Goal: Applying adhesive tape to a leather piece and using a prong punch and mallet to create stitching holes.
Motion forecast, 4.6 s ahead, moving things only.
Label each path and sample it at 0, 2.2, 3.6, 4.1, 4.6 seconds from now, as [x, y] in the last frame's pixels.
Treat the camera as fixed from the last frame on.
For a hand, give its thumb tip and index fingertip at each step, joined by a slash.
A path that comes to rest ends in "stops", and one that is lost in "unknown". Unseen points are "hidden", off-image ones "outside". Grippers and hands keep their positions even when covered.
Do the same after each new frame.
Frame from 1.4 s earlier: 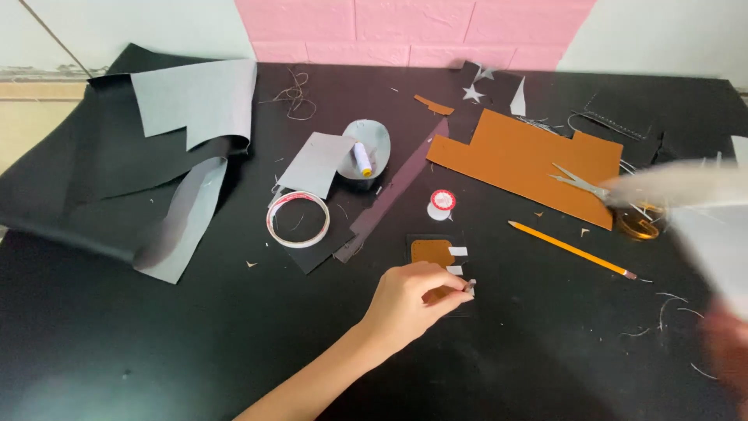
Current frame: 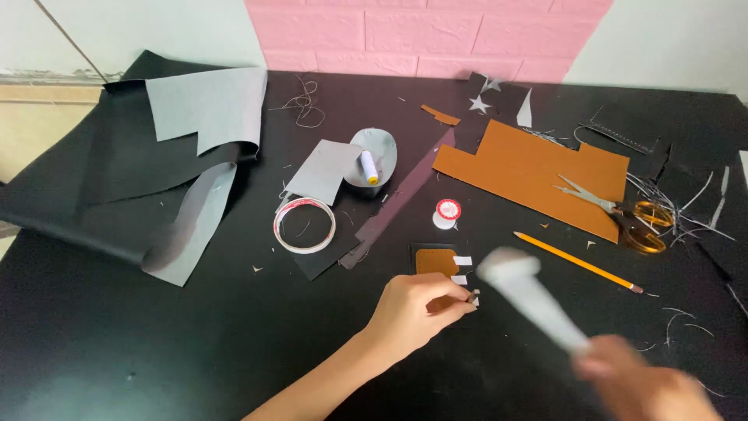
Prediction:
white mallet: [538, 302] [577, 285] [531, 311] [535, 311] [538, 311]
right hand: [605, 373]/[608, 377] [676, 366]/[659, 330] [617, 371]/[609, 357] [612, 368]/[615, 352] [615, 368]/[622, 369]

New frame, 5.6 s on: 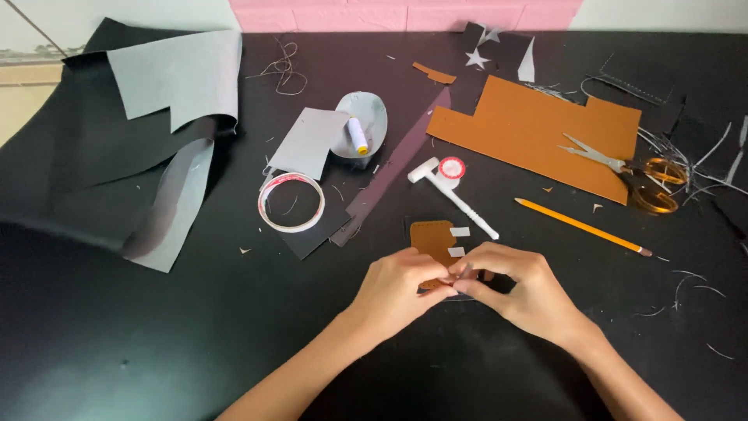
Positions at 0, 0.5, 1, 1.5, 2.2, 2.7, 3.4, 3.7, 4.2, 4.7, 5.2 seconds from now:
white mallet: [453, 198] [453, 198] [453, 198] [453, 198] [453, 198] [453, 198] [453, 198] [453, 198] [457, 193] [508, 207] [524, 297]
metal prong punch: [462, 275] [467, 262] [475, 258] [474, 260] [466, 265] [468, 263] [456, 273] [466, 271] [463, 273] [462, 277] [457, 279]
left hand: [451, 287]/[444, 287] [423, 299]/[433, 301] [413, 294]/[425, 301] [408, 296]/[414, 304] [408, 296]/[417, 303] [410, 298]/[417, 303] [417, 295]/[429, 297] [470, 281]/[465, 271] [460, 283]/[461, 275] [462, 289]/[456, 282] [456, 288]/[453, 278]
right hand: [456, 288]/[450, 274] [458, 281]/[453, 279] [457, 276]/[456, 269] [454, 278]/[453, 272] [448, 282]/[447, 277] [449, 282]/[449, 278] [447, 289]/[448, 289] [450, 295]/[450, 285] [482, 219]/[489, 216] [547, 236]/[550, 243] [589, 332]/[575, 309]

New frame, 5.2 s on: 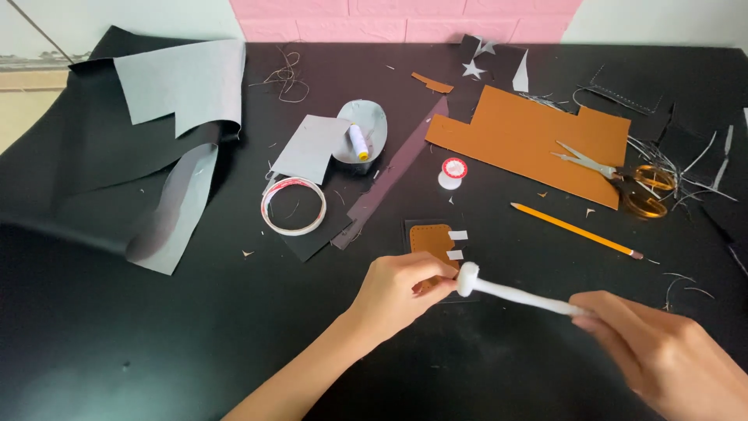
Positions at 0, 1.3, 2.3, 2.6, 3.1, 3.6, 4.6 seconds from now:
white mallet: [521, 297] [556, 265] [510, 298] [526, 282] [527, 277] [629, 258] [523, 280]
right hand: [585, 331]/[571, 309] [635, 321]/[616, 302] [586, 339]/[583, 320] [607, 317]/[588, 300] [603, 334]/[586, 325] [616, 327]/[607, 317] [606, 330]/[589, 313]

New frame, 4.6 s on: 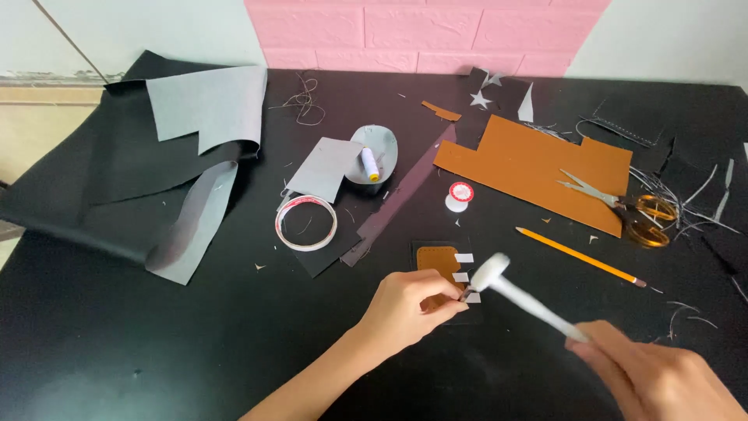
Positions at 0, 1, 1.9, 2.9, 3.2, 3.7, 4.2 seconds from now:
white mallet: [528, 303] [693, 284] [567, 291] [552, 243] [469, 250] [464, 261] [464, 261]
left hand: [464, 306]/[456, 303] [465, 309]/[455, 306] [464, 310]/[454, 307] [463, 311]/[451, 309] [452, 306]/[449, 305] [445, 311]/[436, 315] [433, 317]/[432, 324]
right hand: [611, 356]/[594, 338] [649, 351]/[628, 334] [625, 351]/[604, 343] [573, 300]/[552, 296] [482, 270]/[479, 249] [452, 304]/[451, 300] [459, 307]/[458, 307]

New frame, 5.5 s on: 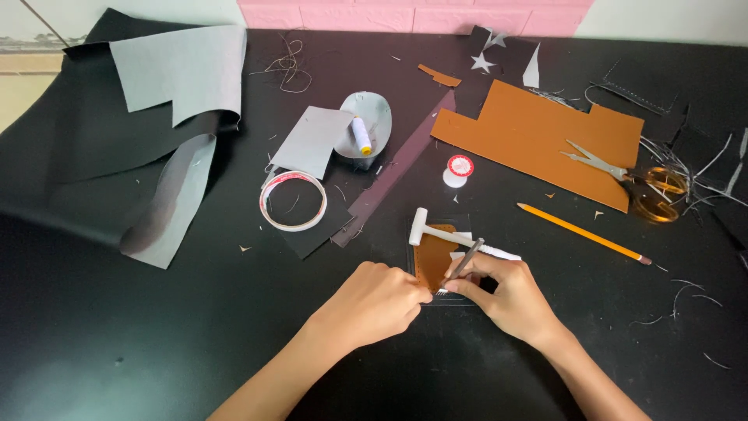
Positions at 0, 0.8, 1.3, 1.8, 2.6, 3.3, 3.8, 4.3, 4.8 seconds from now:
metal prong punch: [462, 264] [454, 267] [451, 269] [459, 269] [454, 276] [461, 283] [421, 293] stops
left hand: [414, 299]/[413, 305] [411, 299]/[412, 309] [410, 298]/[406, 311] [412, 299]/[412, 310] [454, 285]/[454, 271] [462, 294]/[454, 286] [418, 288]/[414, 302] [417, 295]/[404, 309] [418, 295]/[404, 309]
right hand: [451, 287]/[446, 279] [445, 290]/[450, 287] [444, 290]/[449, 291] [446, 290]/[452, 289] [450, 293]/[450, 291] [471, 290]/[464, 258] [464, 286]/[462, 282] [468, 283]/[467, 279] [455, 286]/[456, 283]

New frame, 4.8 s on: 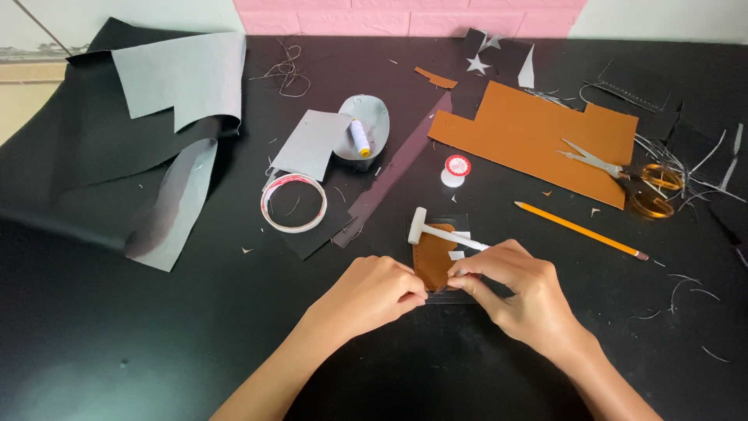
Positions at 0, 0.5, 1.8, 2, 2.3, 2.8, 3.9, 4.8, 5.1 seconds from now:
white mallet: [459, 240] [459, 240] [518, 268] [517, 280] [513, 278] [510, 274] [629, 257] [632, 235] [617, 241]
metal prong punch: [424, 294] [443, 284] [451, 282] stops
left hand: [417, 295]/[404, 309] [457, 290]/[423, 292] [451, 295]/[432, 292] [452, 296]/[434, 292] [452, 293]/[438, 288] [457, 291]/[446, 281] [456, 289]/[442, 288] stops
right hand: [453, 284]/[454, 281] [449, 286]/[449, 281] [575, 307]/[558, 275] [575, 318]/[550, 292] [567, 320]/[546, 290] [562, 318]/[543, 294] [642, 335]/[607, 324] [639, 318]/[616, 299] [638, 313]/[606, 301]

